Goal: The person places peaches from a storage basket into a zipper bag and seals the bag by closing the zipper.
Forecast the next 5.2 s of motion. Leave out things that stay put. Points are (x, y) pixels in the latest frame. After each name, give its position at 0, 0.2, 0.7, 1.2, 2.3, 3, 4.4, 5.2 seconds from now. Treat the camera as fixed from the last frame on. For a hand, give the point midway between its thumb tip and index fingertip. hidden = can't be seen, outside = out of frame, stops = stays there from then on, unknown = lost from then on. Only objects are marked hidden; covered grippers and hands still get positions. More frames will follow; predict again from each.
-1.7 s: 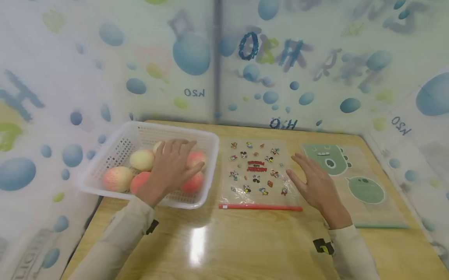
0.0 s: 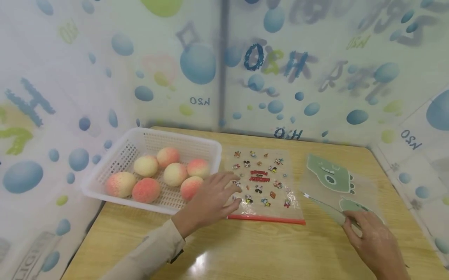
clear zipper bag with green dinosaur print: (345, 198) (333, 198) (320, 200) (306, 193) (302, 187) (303, 192) (305, 191) (298, 184)
left hand: (237, 197) (250, 199) (271, 208) (272, 209) (272, 198) (266, 195) (196, 180) (192, 185)
right hand: (343, 218) (323, 215) (298, 215) (284, 216) (313, 217) (314, 221) (311, 211) (301, 203)

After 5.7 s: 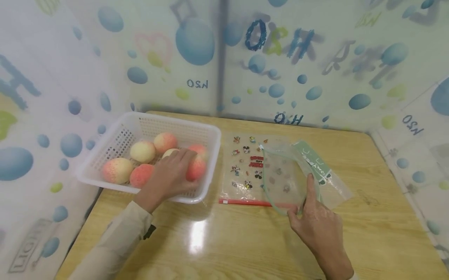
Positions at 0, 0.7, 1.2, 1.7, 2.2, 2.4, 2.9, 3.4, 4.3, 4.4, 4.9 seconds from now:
red and yellow peach: (195, 169) (208, 165) (248, 180) (281, 186) (304, 191) stops
pink and yellow peach: (199, 152) (199, 152) (199, 152) (199, 152) (199, 152) (199, 152) (199, 152) (199, 152) (200, 161) (200, 162) (201, 158)
left hand: (192, 169) (204, 168) (246, 185) (278, 193) (272, 194) (260, 188) (210, 159) (196, 156) (193, 161) (193, 162) (195, 158)
right hand: (299, 192) (297, 194) (288, 196) (287, 197) (293, 194) (297, 191) (315, 185) (297, 189) (295, 192) stops

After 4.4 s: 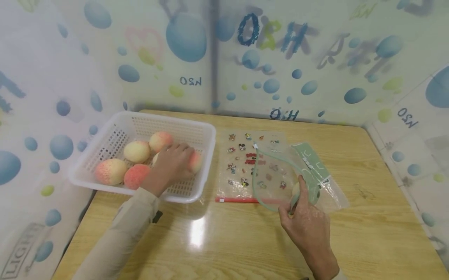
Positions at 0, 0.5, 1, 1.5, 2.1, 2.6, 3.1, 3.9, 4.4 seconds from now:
pink and yellow peach: (194, 161) (194, 157) (195, 155) (198, 154) (210, 156) (228, 164) (245, 171) (273, 184) (288, 160)
left hand: (188, 161) (189, 157) (190, 155) (193, 154) (205, 157) (223, 165) (238, 172) (265, 187) (255, 183)

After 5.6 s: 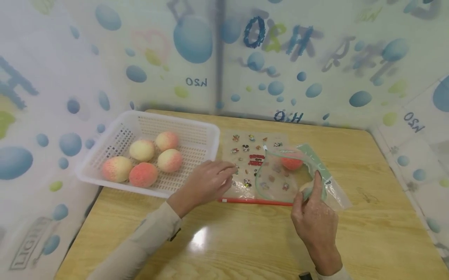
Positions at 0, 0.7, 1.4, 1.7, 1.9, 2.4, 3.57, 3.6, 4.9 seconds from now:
yellow peach with pink blush: (170, 161) (170, 161) (172, 163) (173, 164) (175, 164) (180, 166) (196, 162) (196, 162) (203, 153)
left hand: (230, 174) (204, 162) (179, 159) (173, 159) (174, 161) (182, 166) (196, 165) (196, 165) (199, 155)

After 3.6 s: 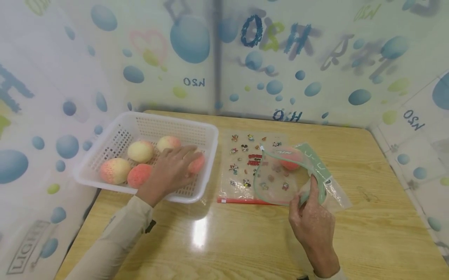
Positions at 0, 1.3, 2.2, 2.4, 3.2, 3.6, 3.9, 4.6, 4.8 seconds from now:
yellow peach with pink blush: (194, 163) (201, 154) (215, 156) (220, 157) (238, 165) (253, 174) (269, 181) (287, 180) (287, 180)
left hand: (194, 165) (197, 156) (212, 159) (217, 160) (235, 170) (250, 181) (266, 188) (269, 186) (266, 183)

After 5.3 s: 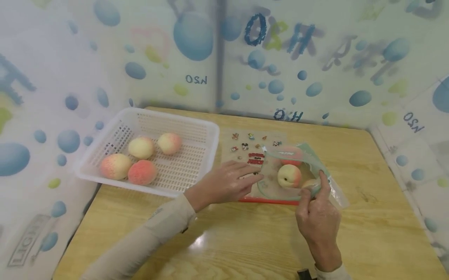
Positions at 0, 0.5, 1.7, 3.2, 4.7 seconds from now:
mostly red peach: (142, 173) (142, 173) (142, 173) (150, 171) (191, 166)
left hand: (255, 179) (230, 174) (177, 159) (146, 163) (190, 167)
right hand: (311, 182) (309, 183) (303, 183) stops

